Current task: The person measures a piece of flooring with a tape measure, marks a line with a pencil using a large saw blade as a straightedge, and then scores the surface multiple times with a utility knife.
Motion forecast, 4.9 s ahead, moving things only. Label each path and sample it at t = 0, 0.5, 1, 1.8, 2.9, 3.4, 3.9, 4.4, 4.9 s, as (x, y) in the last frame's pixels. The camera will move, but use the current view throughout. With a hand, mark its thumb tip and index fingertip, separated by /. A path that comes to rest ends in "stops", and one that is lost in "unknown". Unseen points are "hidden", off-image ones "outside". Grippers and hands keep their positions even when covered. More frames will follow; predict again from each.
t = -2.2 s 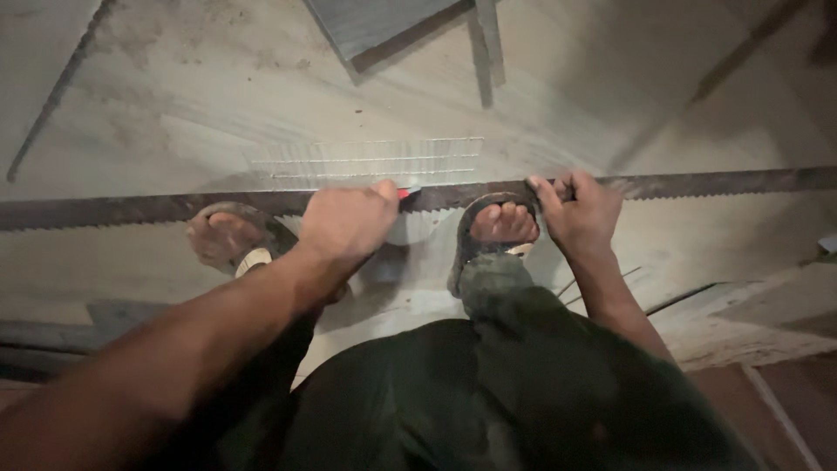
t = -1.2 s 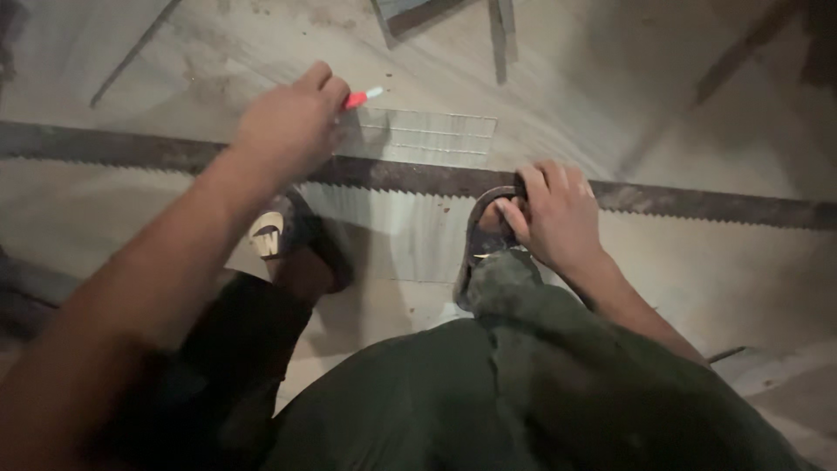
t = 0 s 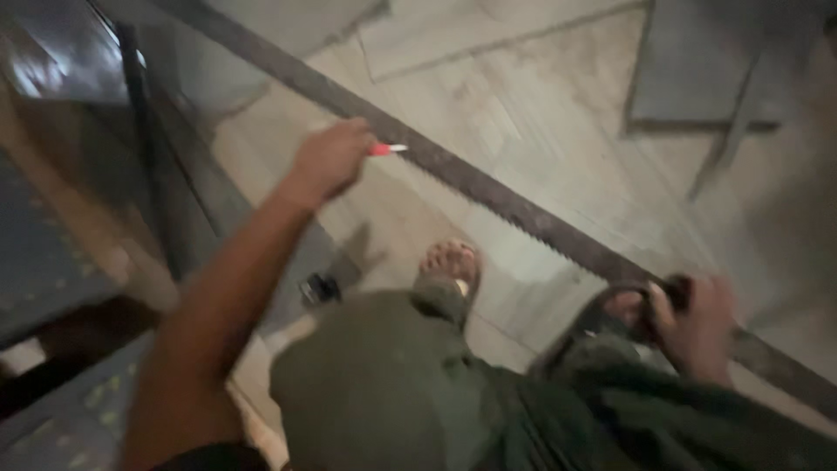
long rusty saw blade: (504, 203) (519, 209) (534, 228) (536, 233) (533, 232) (524, 222) (524, 222) (504, 220) (492, 215)
red utility knife: (379, 149) (408, 137) (405, 145) (400, 144) (397, 142) (410, 164) (515, 228) (507, 201) (498, 200)
left hand: (364, 149)/(364, 149) (406, 172)/(407, 134) (401, 177)/(396, 138) (394, 174)/(391, 140) (402, 174)/(391, 138) (422, 174)/(412, 169) (517, 252)/(517, 207) (487, 261)/(493, 205) (486, 260)/(492, 210)
right hand: (659, 297)/(682, 293) (675, 342)/(722, 319) (672, 335)/(717, 316) (660, 333)/(705, 319) (667, 339)/(704, 317) (655, 308)/(680, 280) (524, 245)/(534, 232) (524, 220)/(529, 212) (519, 217)/(526, 213)

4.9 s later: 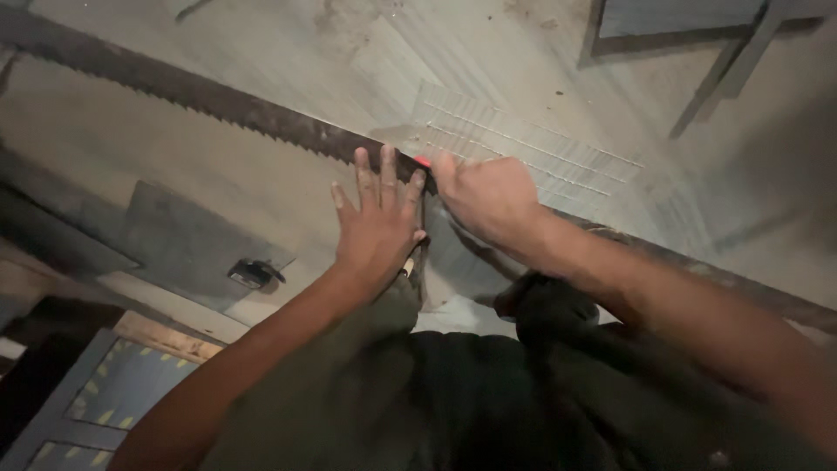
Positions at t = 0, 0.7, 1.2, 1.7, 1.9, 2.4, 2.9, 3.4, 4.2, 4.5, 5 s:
long rusty saw blade: (421, 174) (465, 187) (480, 195) (560, 240) (560, 240) (497, 205) (498, 200) (516, 210) (461, 219) (460, 224) (461, 233)
red utility knife: (424, 161) (503, 191) (602, 239) (540, 210) (545, 226) (567, 217) (573, 216) (477, 200) (393, 158) (395, 158) (396, 165)
left hand: (424, 236)/(419, 171) (419, 229)/(418, 168) (423, 230)/(418, 167) (533, 238)/(531, 223) (526, 234)/(524, 220) (537, 218)/(536, 212) (540, 218)/(539, 211) (446, 201)/(446, 193) (395, 172)/(387, 135) (398, 182)/(383, 151) (397, 191)/(382, 160)
right hand: (454, 181)/(462, 174) (534, 219)/(536, 207) (618, 260)/(630, 255) (584, 278)/(602, 235) (648, 247)/(731, 210) (636, 241)/(714, 207) (635, 243)/(716, 207) (639, 239)/(719, 204) (561, 204)/(603, 139) (563, 189)/(606, 143) (540, 198)/(594, 131)

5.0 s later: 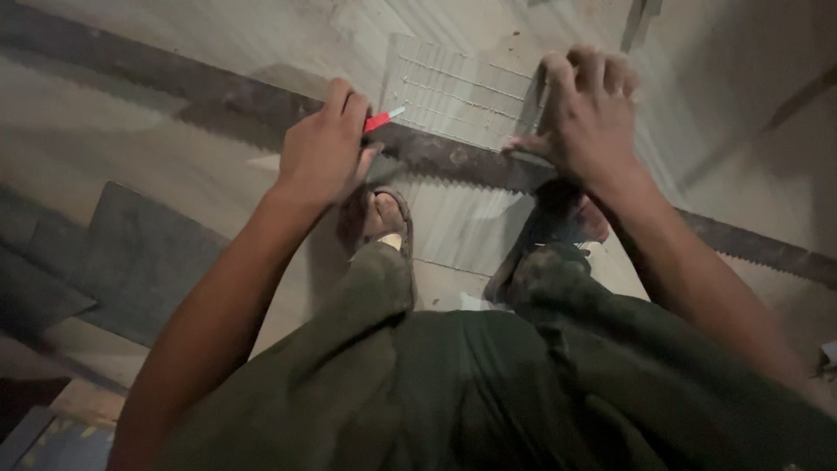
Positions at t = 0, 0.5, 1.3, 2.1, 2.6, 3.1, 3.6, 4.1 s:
long rusty saw blade: (447, 158) (447, 154) (460, 152) (456, 168) stops
red utility knife: (377, 122) (384, 136) (318, 111) (328, 127) (314, 141) (317, 138) (319, 123) (321, 130)
left hand: (379, 151)/(363, 114) (373, 147)/(373, 116) (334, 116)/(311, 85) (322, 149)/(310, 115) (315, 151)/(310, 108) (314, 153)/(312, 107) (319, 152)/(311, 99) (324, 159)/(311, 108)
right hand: (514, 149)/(550, 64) (534, 123)/(595, 55) (609, 210)/(668, 171) (584, 226)/(625, 202) stops

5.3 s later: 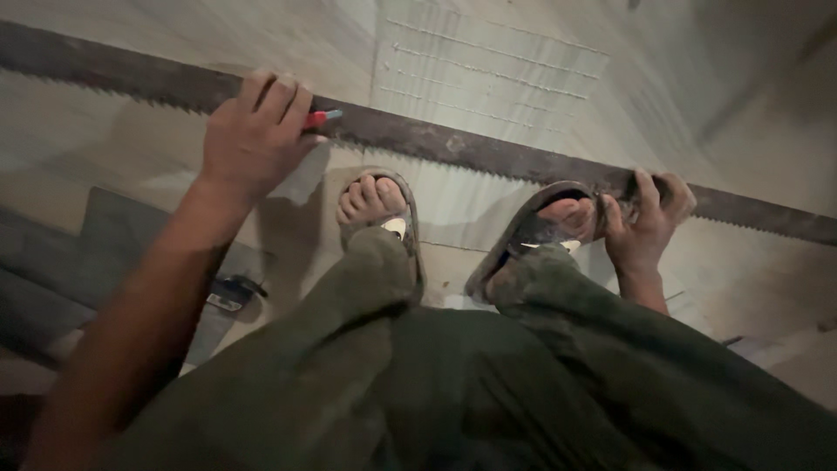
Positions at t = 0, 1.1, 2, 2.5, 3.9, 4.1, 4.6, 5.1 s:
long rusty saw blade: (452, 145) (455, 150) (457, 145) (462, 146) (391, 134) (402, 137) (458, 147) (449, 130)
red utility knife: (316, 119) (355, 171) (350, 140) (432, 149) (393, 123) (407, 127) (554, 163) (500, 152)
left hand: (315, 145)/(308, 90) (336, 162)/(352, 122) (355, 132)/(342, 107) (430, 166)/(435, 151) (397, 189)/(377, 128) (394, 187)/(378, 128) (395, 186)/(378, 130) (506, 158)/(501, 142)
right hand: (605, 200)/(636, 173) (609, 203)/(631, 174) (613, 201)/(635, 173) (560, 202)/(570, 157) (423, 137)/(427, 129) (432, 142)/(440, 134) (581, 179)/(583, 169) (528, 202)/(517, 163)

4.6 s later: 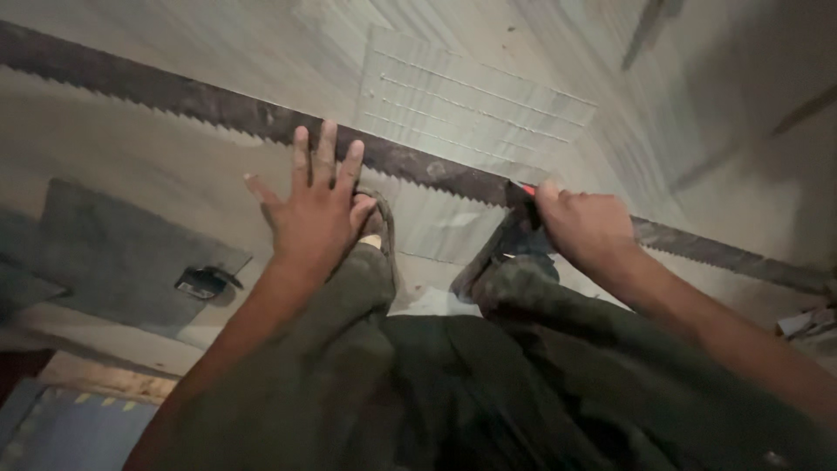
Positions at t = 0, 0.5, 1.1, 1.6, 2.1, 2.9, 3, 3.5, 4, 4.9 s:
long rusty saw blade: (435, 171) (425, 172) (403, 163) (418, 167) (410, 169) (437, 170) (437, 167) (431, 175) (429, 182) (429, 184)
red utility knife: (530, 191) (474, 194) (504, 183) (518, 185) (510, 185) (318, 139) (296, 128) (280, 127) (281, 138) (280, 138)
left hand: (370, 202)/(356, 145) (477, 208)/(476, 187) (471, 190)/(470, 182) (484, 187)/(483, 182) (476, 189)/(475, 182) (311, 147)/(300, 121) (298, 146)/(277, 111) (281, 166)/(258, 118) stops
right hand: (554, 211)/(557, 200) (496, 242)/(491, 202) (581, 210)/(598, 229) (580, 210)/(595, 230) (580, 211)/(600, 228) (583, 214)/(608, 222) (585, 219)/(618, 213) (580, 231)/(618, 212) (576, 239)/(613, 215) (577, 237)/(614, 212)

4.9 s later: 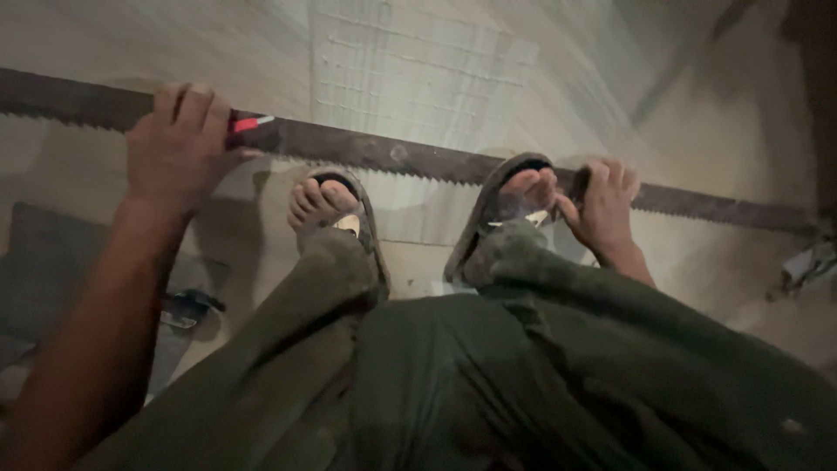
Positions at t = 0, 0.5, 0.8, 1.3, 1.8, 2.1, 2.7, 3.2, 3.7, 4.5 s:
long rusty saw blade: (399, 156) (398, 154) (399, 156) (400, 154) (405, 145) (405, 145) (344, 143) (340, 144) (389, 148) (425, 151)
red utility knife: (245, 124) (249, 130) (249, 132) (254, 139) (333, 140) (381, 143) (345, 129) (341, 133) (468, 154) (398, 122)
left hand: (254, 156)/(219, 102) (253, 159)/(220, 108) (250, 159)/(219, 106) (254, 155)/(227, 122) (333, 154)/(334, 148) (391, 168)/(371, 157) (336, 201)/(302, 143) (330, 195)/(303, 144) (322, 189)/(301, 143) (399, 137)/(387, 133)
right hand: (560, 199)/(588, 161) (559, 199)/(582, 170) (560, 201)/(582, 173) (561, 199)/(586, 173) (500, 174)/(505, 130) (406, 177)/(382, 128) (378, 144)/(375, 132) (371, 148)/(378, 141) (495, 170)/(497, 163) (570, 177)/(580, 178)

